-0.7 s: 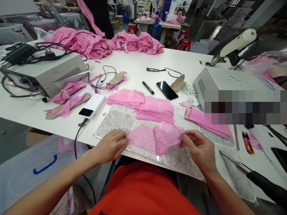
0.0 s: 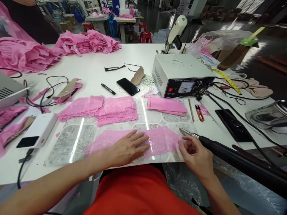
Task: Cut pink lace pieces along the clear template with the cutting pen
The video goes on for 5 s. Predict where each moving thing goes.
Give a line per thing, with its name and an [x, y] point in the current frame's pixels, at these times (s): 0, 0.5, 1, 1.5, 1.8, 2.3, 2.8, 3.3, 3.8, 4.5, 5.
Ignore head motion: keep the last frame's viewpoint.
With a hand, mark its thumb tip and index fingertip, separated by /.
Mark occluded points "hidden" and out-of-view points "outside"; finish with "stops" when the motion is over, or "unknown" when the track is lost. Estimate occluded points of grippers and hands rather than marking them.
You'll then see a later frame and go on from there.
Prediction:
plain pink fabric piece: hidden hidden hidden hidden [167, 105] [162, 140] [163, 143] [163, 144] [163, 144] [162, 144] [160, 142]
plain pink fabric piece: hidden hidden hidden hidden [167, 104] [162, 139] [163, 142] [162, 144] [163, 143] [160, 138] [116, 143]
left hand: [144, 153]/[150, 147] [149, 119]/[150, 121] [154, 104]/[152, 105] [154, 101]/[154, 105] [156, 107]/[155, 110] [144, 145]/[145, 151] [168, 142]/[168, 143] [179, 136]/[177, 138] [182, 136]/[181, 139] [165, 131]/[165, 133] [99, 141]/[102, 143]
right hand: [179, 141]/[180, 138] [188, 131]/[191, 127] [193, 125]/[193, 121] [176, 116]/[174, 111] [173, 113]/[172, 109] [178, 148]/[173, 148] [190, 142]/[189, 143] [189, 140]/[189, 142] [192, 139]/[190, 141] [185, 141]/[182, 141] [149, 136]/[146, 136]

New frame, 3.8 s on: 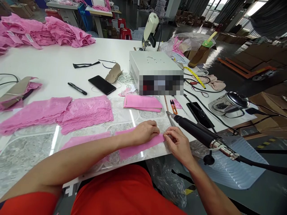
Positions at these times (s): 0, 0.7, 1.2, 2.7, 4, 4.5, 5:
plain pink fabric piece: [140, 143] [132, 140] [82, 154] [68, 159] [76, 161] [71, 162] [71, 159]
left hand: [158, 133]/[157, 136] [138, 131]/[138, 133] [59, 155]/[66, 156] [69, 173]/[82, 159] [94, 136]/[96, 139] [91, 138]/[92, 141] [92, 155]/[97, 152]
right hand: [166, 134]/[164, 137] [158, 138]/[156, 139] [123, 138]/[120, 139] [101, 162]/[100, 164] [111, 138]/[104, 138] [112, 143]/[101, 150] [114, 154]/[103, 160]

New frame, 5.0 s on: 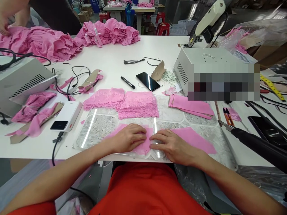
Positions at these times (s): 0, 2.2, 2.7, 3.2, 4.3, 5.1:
black cutting pen: [261, 148] outside outside outside outside outside
plain pink fabric piece: [132, 139] [132, 132] stops
left hand: [144, 140]/[146, 139] [193, 145]/[200, 139] [192, 144]/[199, 138] [192, 143]/[198, 137] [192, 143]/[199, 137] [187, 142]/[191, 141]
right hand: [161, 146]/[151, 148] [255, 147]/[284, 141] [261, 143]/outside outside outside unknown

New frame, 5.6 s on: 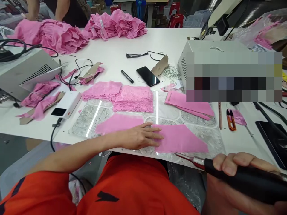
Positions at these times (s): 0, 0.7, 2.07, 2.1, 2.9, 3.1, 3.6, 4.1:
black cutting pen: [251, 181] [249, 181] [200, 162] [199, 162] [186, 148] [186, 142] [181, 137] [181, 136]
left hand: [153, 146]/[159, 147] [151, 148]/[159, 151] [128, 139]/[136, 135] [127, 140]/[136, 135] [127, 144]/[138, 135] [127, 146]/[138, 137] [128, 147]/[139, 139] [128, 149]/[139, 140]
right hand: outside/[250, 166] [279, 205]/[238, 162] [215, 176]/[194, 147] [213, 174]/[192, 146] [185, 150]/[175, 131] [177, 138]/[172, 124] [170, 130]/[172, 120] [170, 129]/[172, 120]

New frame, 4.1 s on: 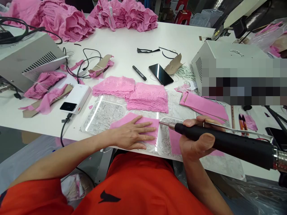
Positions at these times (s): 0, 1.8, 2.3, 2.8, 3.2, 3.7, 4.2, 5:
black cutting pen: [222, 142] [214, 156] [184, 145] [159, 136] [126, 135] [118, 136] [118, 135] [122, 130]
left hand: [145, 149]/[155, 139] [138, 140]/[147, 132] [109, 130]/[121, 128] [103, 129]/[117, 131] [104, 130]/[116, 133] [103, 130]/[115, 135] [103, 131]/[113, 137] [102, 131]/[112, 135]
right hand: [209, 133]/[205, 123] [209, 156]/[200, 140] unknown

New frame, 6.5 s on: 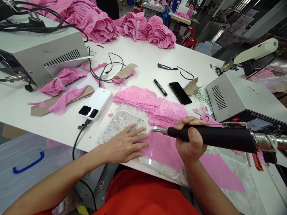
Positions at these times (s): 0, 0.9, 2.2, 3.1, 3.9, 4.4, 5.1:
black cutting pen: [213, 137] [206, 142] [200, 150] [201, 149] [240, 150] [230, 145] [244, 150]
left hand: [142, 155]/[148, 146] [133, 161]/[140, 151] [123, 167]/[132, 160] [128, 168]/[138, 154] [147, 144]/[152, 138] stops
right hand: [189, 128]/[190, 125] [184, 134]/[186, 130] [176, 142]/[177, 136] [177, 141]/[178, 136] [213, 137]/[214, 134] [205, 134]/[207, 131] [217, 138]/[218, 136]

